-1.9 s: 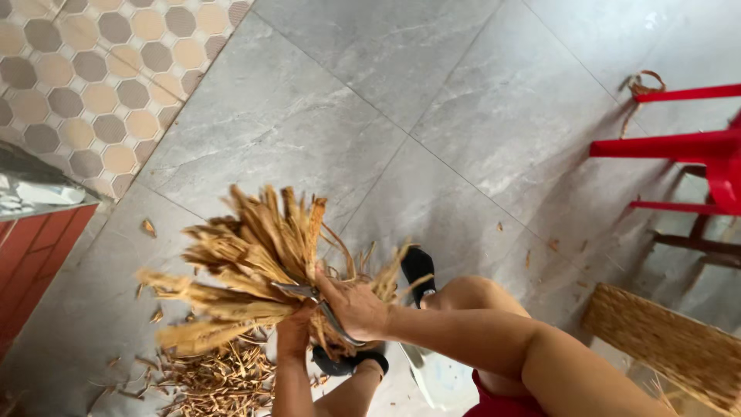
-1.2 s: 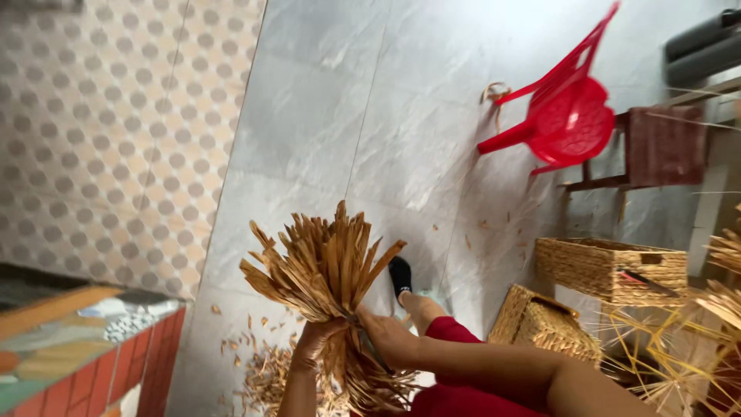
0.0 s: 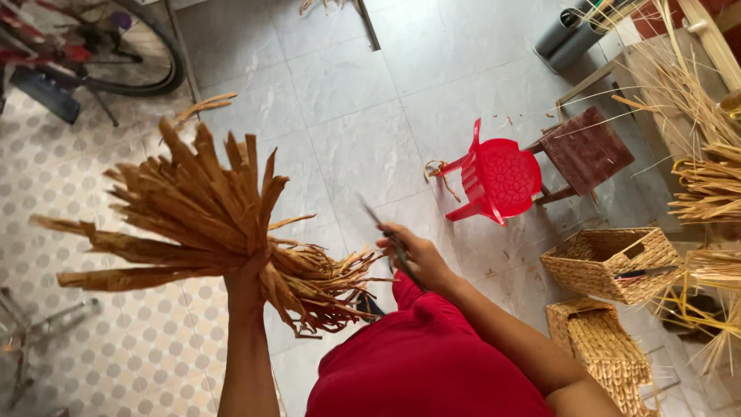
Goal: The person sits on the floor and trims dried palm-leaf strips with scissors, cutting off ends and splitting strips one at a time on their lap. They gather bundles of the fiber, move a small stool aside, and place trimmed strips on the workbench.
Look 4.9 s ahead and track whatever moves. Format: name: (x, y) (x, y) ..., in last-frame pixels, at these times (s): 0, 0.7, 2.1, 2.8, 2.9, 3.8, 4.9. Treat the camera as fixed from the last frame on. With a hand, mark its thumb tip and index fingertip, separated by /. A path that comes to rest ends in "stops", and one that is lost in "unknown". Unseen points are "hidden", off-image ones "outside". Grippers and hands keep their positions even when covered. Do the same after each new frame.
bundle of dried palm strips: (232, 246) (272, 51) outside outside stops
large metal scissors: (391, 240) (425, 48) outside outside outside outside outside
left hand: (266, 249)/(251, 228) (310, 28)/(293, 14) outside outside unknown
right hand: (392, 253)/(383, 225) (414, 62)/(415, 42) outside outside outside outside outside

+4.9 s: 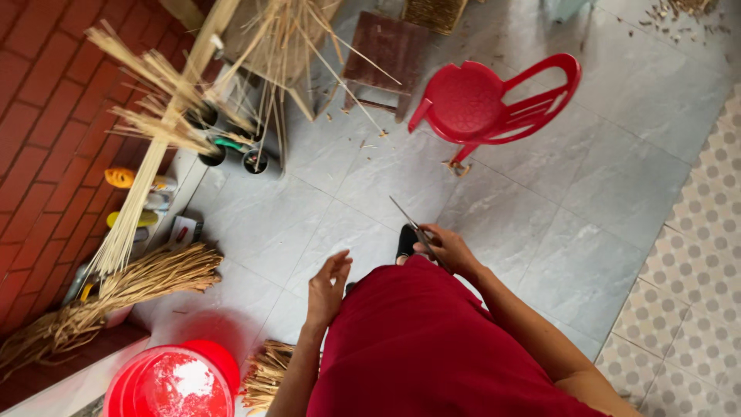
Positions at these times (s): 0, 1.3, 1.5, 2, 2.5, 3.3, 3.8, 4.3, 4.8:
large metal scissors: (417, 229) (571, 109) (567, 107) (608, 112) (586, 60) outside outside (402, 3) (401, 8)
red plastic chair: (480, 102) (496, 80) (501, 74) (518, 95) (518, 88) (427, 47) stops
crooked orange-brown palm strip: hidden hidden hidden hidden (332, 50) (332, 50) (332, 50) (331, 33) (317, 9)
left hand: (349, 264)/(347, 249) (377, 117)/(377, 110) (382, 102)/(381, 96) (403, 89)/(401, 82) (403, 80)/(401, 73) (367, 39)/(365, 42) (381, 16)/(365, 17) (350, 53)/(321, 56) (355, 64)/(348, 62)
right hand: (413, 245)/(415, 226) (559, 110)/(576, 105) (559, 102)/(574, 101) (601, 107)/(616, 108) (575, 60)/(590, 49) outside outside (399, 9)/(393, 1) (403, 15)/(397, 4)

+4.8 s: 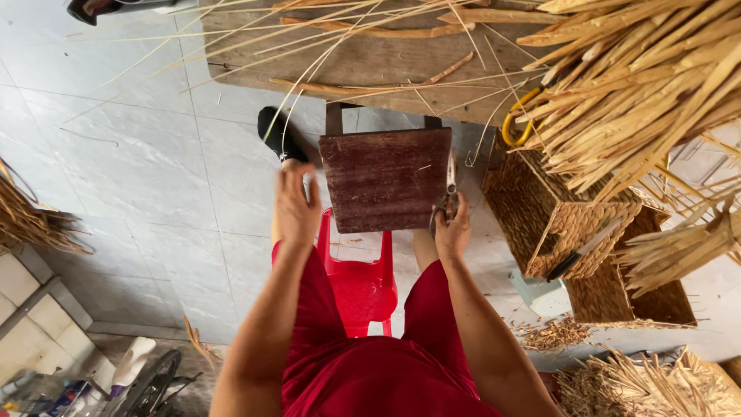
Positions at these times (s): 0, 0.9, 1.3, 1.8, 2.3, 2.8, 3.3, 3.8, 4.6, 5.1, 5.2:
large metal scissors: (449, 195) (458, 151) (471, 131) (479, 110) (470, 172) (460, 180) (432, 169) (416, 171) (421, 167) (444, 180) (457, 216)
red plastic chair: (359, 290) (360, 285) (366, 245) (370, 211) (374, 240) (374, 240) (374, 240) (374, 240) (374, 240) hidden hidden
dark brown wooden stool: (386, 180) (391, 174) (398, 142) (401, 129) (405, 153) stops
long pale palm strip: hidden hidden hidden hidden hidden hidden hidden hidden (689, 138) (491, 403) (444, 389)
bunch of thin pale sticks: (336, 23) (336, 23) (336, 23) (336, 23) (336, 23) (336, 23) outside outside outside stops
left hand: (313, 177)/(310, 166) (352, 277)/(354, 257) (358, 258)/(360, 243) (375, 221)/(376, 214) (308, 96)/(289, 80) (224, 27)/outside outside outside (679, 163)/(690, 172) (547, 404)/outside (495, 395)/(517, 408)
right hand: (437, 201)/(458, 184) (438, 155)/(452, 143) (457, 109)/(478, 91) (469, 86)/(486, 81) (465, 153)/(463, 147) (449, 169)/(449, 164) (420, 167)/(420, 163) (404, 172)/(411, 163) (412, 171)/(435, 148) (427, 191)/(446, 167) (441, 226)/(465, 201)

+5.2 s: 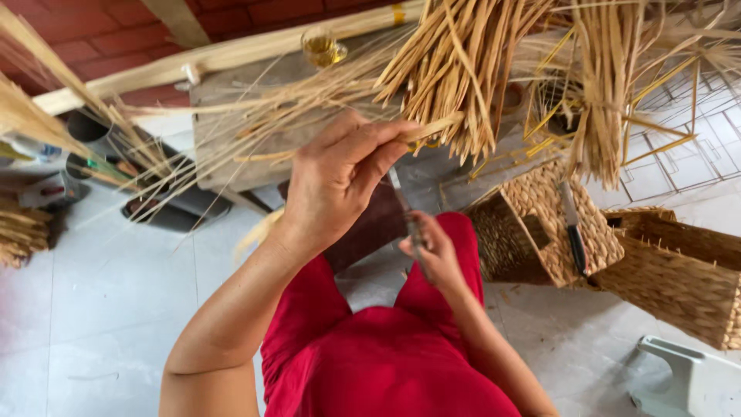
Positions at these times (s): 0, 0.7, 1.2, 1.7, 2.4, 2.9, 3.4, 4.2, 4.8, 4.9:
large metal scissors: (413, 229) (405, 288) (425, 294) (443, 281) (394, 277) (367, 258) (316, 282) (252, 261) (288, 257) (281, 266)
long pale palm strip: (347, 168) (288, 298) (298, 312) (337, 333) (343, 354) (322, 318) (299, 343) (229, 309) (243, 294) (263, 283)
left hand: (405, 151)/(412, 122) (354, 280)/(349, 259) (356, 294)/(352, 273) (374, 326)/(377, 309) (358, 324)/(350, 313) (337, 301)/(332, 290) (293, 322)/(292, 316) (217, 327)/(212, 327) (161, 324)/(165, 316) (201, 309)/(205, 303)
right hand: (405, 245)/(411, 213) (400, 351)/(408, 273) (413, 328)/(419, 280) (398, 317)/(431, 278) (370, 314)/(388, 271) (354, 289)/(364, 252) (312, 305)/(309, 270) (250, 291)/(246, 263) (269, 285)/(283, 242) (266, 305)/(284, 260)

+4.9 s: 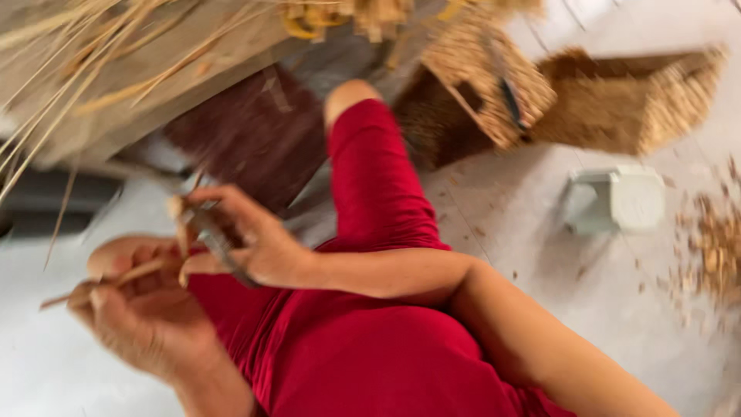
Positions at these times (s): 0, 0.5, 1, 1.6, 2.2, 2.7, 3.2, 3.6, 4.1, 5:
large metal scissors: (195, 211) (214, 182) (307, 181) (329, 112) (398, 78) (438, 55) (343, 83) (255, 156) (250, 157) (291, 138)
long pale palm strip: (179, 237) (219, 200) (230, 229) (161, 259) (219, 233) (290, 184) (296, 203) (242, 233) (255, 260) (281, 258)
split golden palm strip: hidden hidden hidden outside outside (69, 377) (146, 305) (218, 237) (233, 267) (248, 248)
left hand: (104, 295)/(112, 288) (248, 235)/(238, 200) (111, 307)/(116, 282) outside outside unknown
right hand: (197, 261)/(196, 201) (214, 224)/(221, 185) (274, 194)/(285, 161) (307, 139)/(312, 105) (371, 88)/(383, 59) (404, 67)/(420, 42) (319, 122)/(319, 90) (241, 220)/(226, 169) (238, 222)/(228, 173) (264, 201)/(266, 154)

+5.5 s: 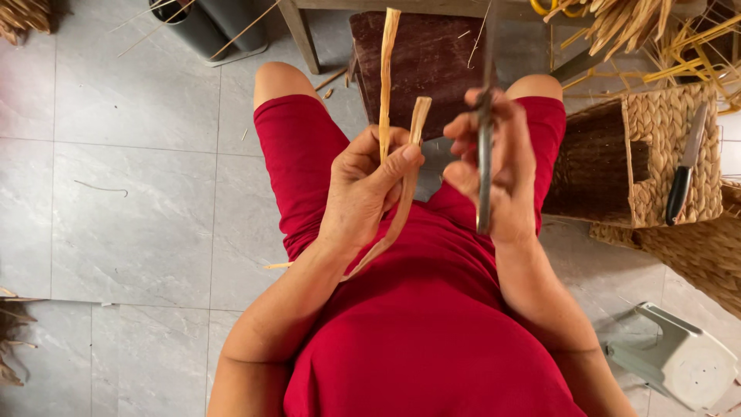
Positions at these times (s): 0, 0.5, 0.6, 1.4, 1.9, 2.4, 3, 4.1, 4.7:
large metal scissors: (485, 116) (446, 160) (446, 161) (454, 160) (487, 147) (472, 159) (461, 171) (503, 158) (566, 111)
long pale palm strip: (408, 191) (429, 193) (430, 194) (437, 194) (438, 207) (429, 195) (438, 196) (451, 181) (423, 204)
split golden palm strip: (384, 139) (396, 135) (397, 137) (404, 134) (413, 141) (395, 136) (407, 138) (443, 149) (460, 179)
left hand: (408, 151)/(410, 148) (422, 146)/(424, 145) (424, 147)/(425, 149) (431, 149)/(430, 154) (431, 162)/(435, 158) (430, 152)/(433, 134) (441, 154)/(438, 143) (463, 180)/(466, 147) (441, 191)/(475, 215)
right hand: (442, 167)/(476, 105) (411, 216)/(456, 150) (409, 214)/(456, 151) (425, 207)/(455, 156) (447, 193)/(456, 162) (453, 208)/(451, 153) (449, 220)/(444, 169) (449, 191)/(473, 158) (497, 165)/(519, 111)

